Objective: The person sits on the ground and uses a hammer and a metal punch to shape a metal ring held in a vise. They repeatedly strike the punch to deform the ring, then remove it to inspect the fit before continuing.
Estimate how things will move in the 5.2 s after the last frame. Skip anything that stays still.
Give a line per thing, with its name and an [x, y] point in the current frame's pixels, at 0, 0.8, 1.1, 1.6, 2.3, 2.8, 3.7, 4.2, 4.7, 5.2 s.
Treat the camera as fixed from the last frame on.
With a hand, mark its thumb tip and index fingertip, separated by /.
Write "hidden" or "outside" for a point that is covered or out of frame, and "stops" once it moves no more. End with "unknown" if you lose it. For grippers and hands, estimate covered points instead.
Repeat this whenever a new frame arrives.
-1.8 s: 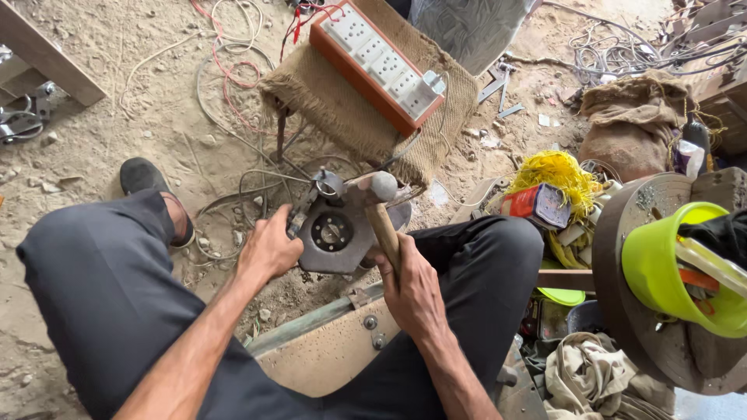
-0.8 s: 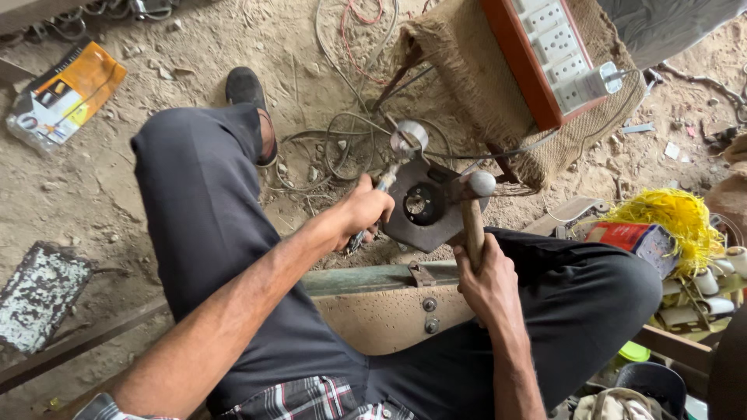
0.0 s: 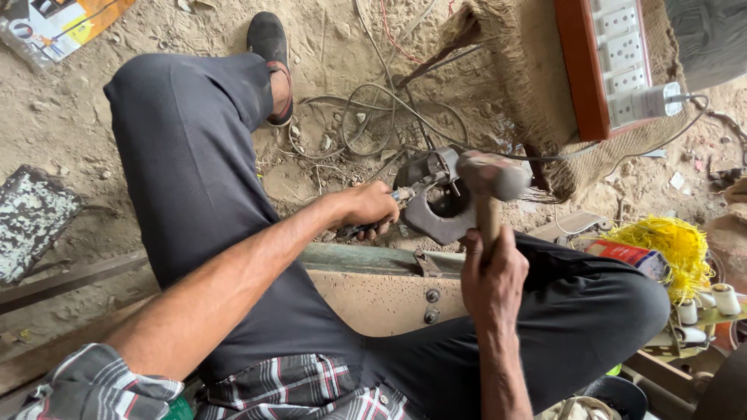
wooden-handled ball-peen hammer: [488, 215] [470, 208] [470, 206] [482, 206] [496, 209] [495, 216] [467, 210] [467, 215] [467, 219] [462, 221]
metal pliers: [402, 196] [400, 195] [402, 195] [391, 170] [398, 163] [397, 152] [397, 141] [400, 144] [386, 137] [402, 151]
left hand: [392, 213]/[391, 221] [388, 218]/[387, 224] [388, 214]/[385, 223] [364, 188]/[365, 177] [392, 140]/[376, 141] [377, 131]/[374, 134] [353, 175]/[384, 123] [356, 168]/[398, 129] [350, 165]/[376, 138] [379, 170]/[394, 152]
right hand: [471, 227]/[483, 247] [463, 226]/[472, 242] [464, 223]/[473, 239] [472, 221]/[477, 238] [480, 223]/[484, 239] [481, 228]/[486, 247] [455, 233]/[474, 238] [455, 235]/[471, 241] [454, 237]/[469, 249] [449, 238]/[469, 244]

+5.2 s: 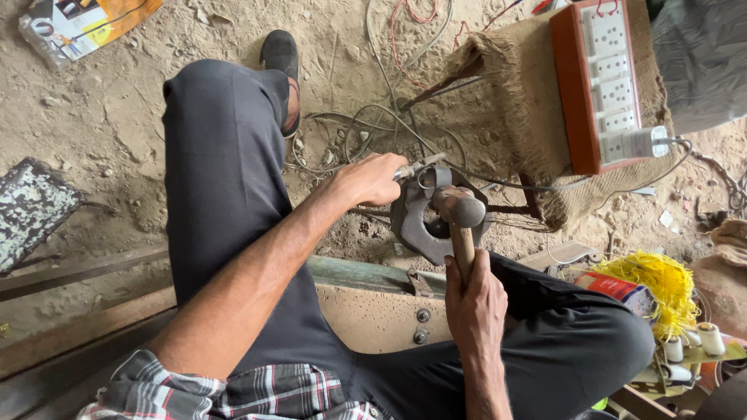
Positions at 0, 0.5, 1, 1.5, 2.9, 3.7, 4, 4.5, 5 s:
wooden-handled ball-peen hammer: [462, 243] [477, 237] [470, 228] [466, 226] [474, 234] stops
metal pliers: [407, 171] [392, 175] [398, 176] [400, 178] [402, 160] [413, 150] [416, 152] [400, 146] [387, 168]
metal ring with pin: [435, 180] [431, 182] [432, 184] [434, 187] [458, 186] [474, 169] [475, 171] [449, 140] [426, 172]
left hand: [385, 187]/[400, 171] [384, 200]/[371, 196] [379, 197]/[370, 193] [375, 196]/[369, 196] [426, 160]/[421, 145] [428, 151]/[427, 138] [428, 152]/[428, 140] [394, 161]/[389, 161] [376, 190]/[368, 186]
right hand: [449, 258]/[467, 266] [465, 254]/[474, 269] [460, 244]/[470, 258] [457, 240]/[470, 252] [459, 252]/[474, 254] stops

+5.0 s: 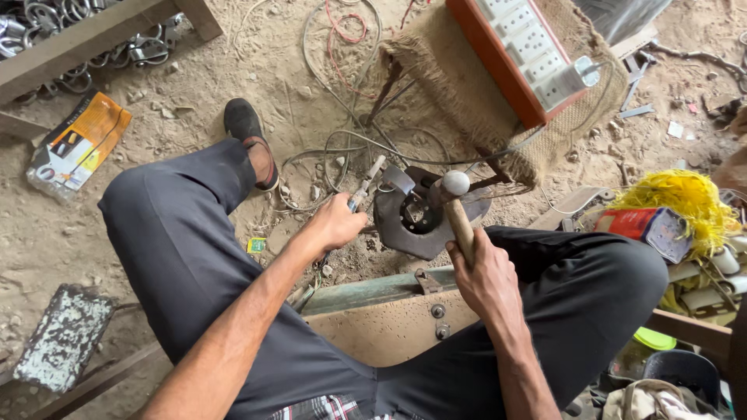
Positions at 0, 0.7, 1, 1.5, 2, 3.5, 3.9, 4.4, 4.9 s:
wooden-handled ball-peen hammer: [459, 220] [442, 220] [430, 223] [422, 242] [455, 216] [431, 210] [422, 213] [413, 211] [418, 221]
metal ring with pin: [398, 180] [393, 183] [382, 183] [396, 188] [393, 189] [401, 197] [399, 198] [395, 191] [393, 193]
left hand: [358, 216]/[352, 214] [365, 216]/[353, 206] [343, 222]/[349, 200] [340, 224]/[342, 216] [345, 225]/[344, 217] [349, 226]/[351, 221] [350, 224]/[352, 219] stops
right hand: [448, 243]/[467, 250] [435, 238]/[454, 241] [430, 244]/[449, 244] [420, 261]/[442, 258] [442, 234]/[454, 246] [425, 225]/[439, 225] [417, 232]/[437, 238] [413, 232]/[431, 238] [414, 238]/[434, 242]

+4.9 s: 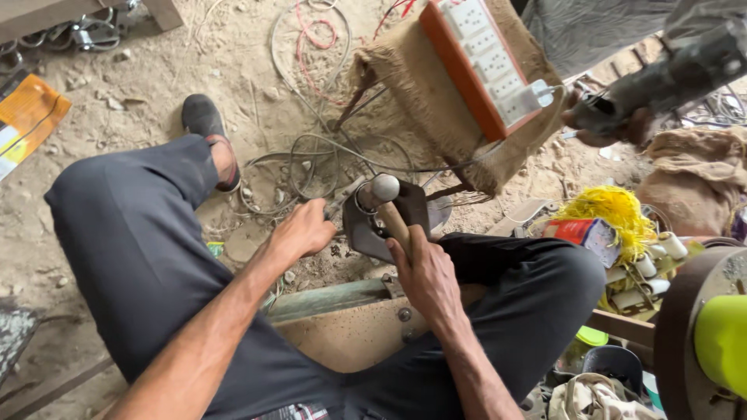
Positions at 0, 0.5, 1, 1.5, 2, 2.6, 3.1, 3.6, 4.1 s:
wooden-handled ball-peen hammer: [394, 223] [399, 227] [403, 245] stops
right hand: [391, 240]/[409, 244] [395, 243]/[412, 243] [397, 272]/[414, 252] [397, 269]/[412, 252] [396, 264]/[414, 263] stops

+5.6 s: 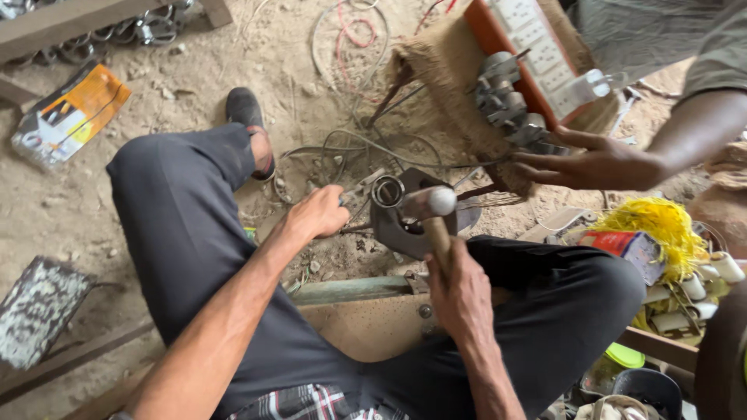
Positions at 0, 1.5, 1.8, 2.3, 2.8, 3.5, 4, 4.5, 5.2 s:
wooden-handled ball-peen hammer: [438, 236] [424, 202] [420, 210] [428, 218] [428, 229] [398, 237] [401, 261] [401, 254] [405, 242]
metal pliers: [353, 195] [359, 194] [362, 198] [366, 194] [359, 195] [286, 193] [322, 43] [302, 98] [412, 125]
metal ring with pin: [388, 191] [395, 190] [399, 195] [405, 191] [395, 191] [291, 153] outside [382, 26] [382, 26]
left hand: [337, 210]/[337, 196] [344, 215]/[345, 200] [347, 217]/[349, 190] [350, 210]/[354, 188] [346, 215]/[347, 194] [304, 212]/[299, 202] [340, 63]/[338, 60] [317, 113]/[313, 111] [406, 159]/[421, 136]
right hand: [430, 254]/[444, 247] [413, 221]/[430, 216] [412, 226]/[427, 217] [417, 236]/[431, 222] [417, 248]/[433, 232] [399, 261]/[412, 249] [399, 286]/[414, 258] [399, 281]/[407, 239] [404, 275]/[421, 251]

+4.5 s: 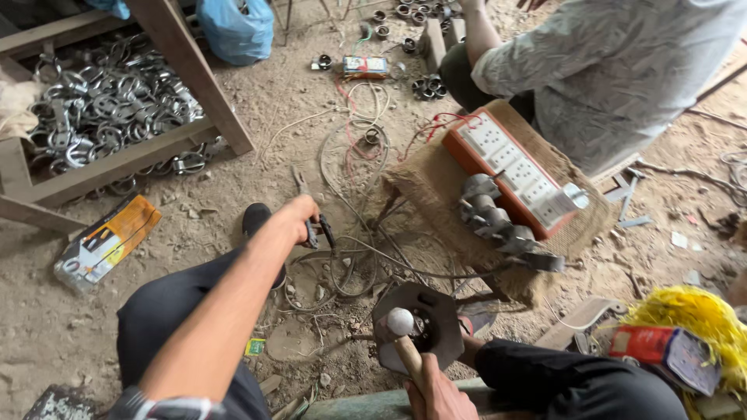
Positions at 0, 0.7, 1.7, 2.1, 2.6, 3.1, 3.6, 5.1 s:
metal pliers: [307, 201] [401, 232] [486, 252] [489, 251] [487, 258] [456, 259] [449, 283] [443, 207]
metal ring with pin: [544, 261] [544, 261] [544, 261] [544, 261] [545, 278] hidden hidden hidden
metal ring with pin: [495, 223] [495, 223] [495, 223] [495, 223] [495, 223] [495, 223] [495, 223] [483, 204]
left hand: [321, 212]/[318, 211] [398, 265]/[411, 240] [431, 279]/[489, 230] [428, 269]/[499, 235] [436, 271]/[479, 236] [416, 286]/[439, 259] [420, 324]/[449, 283] [403, 236]/[422, 206]
right hand: [409, 386]/[413, 337] [408, 387]/[424, 358] [413, 382]/[425, 362] [414, 382]/[425, 364] [413, 383]/[426, 363] [414, 380]/[420, 359] [418, 396]/[423, 373] [421, 389]/[427, 369]

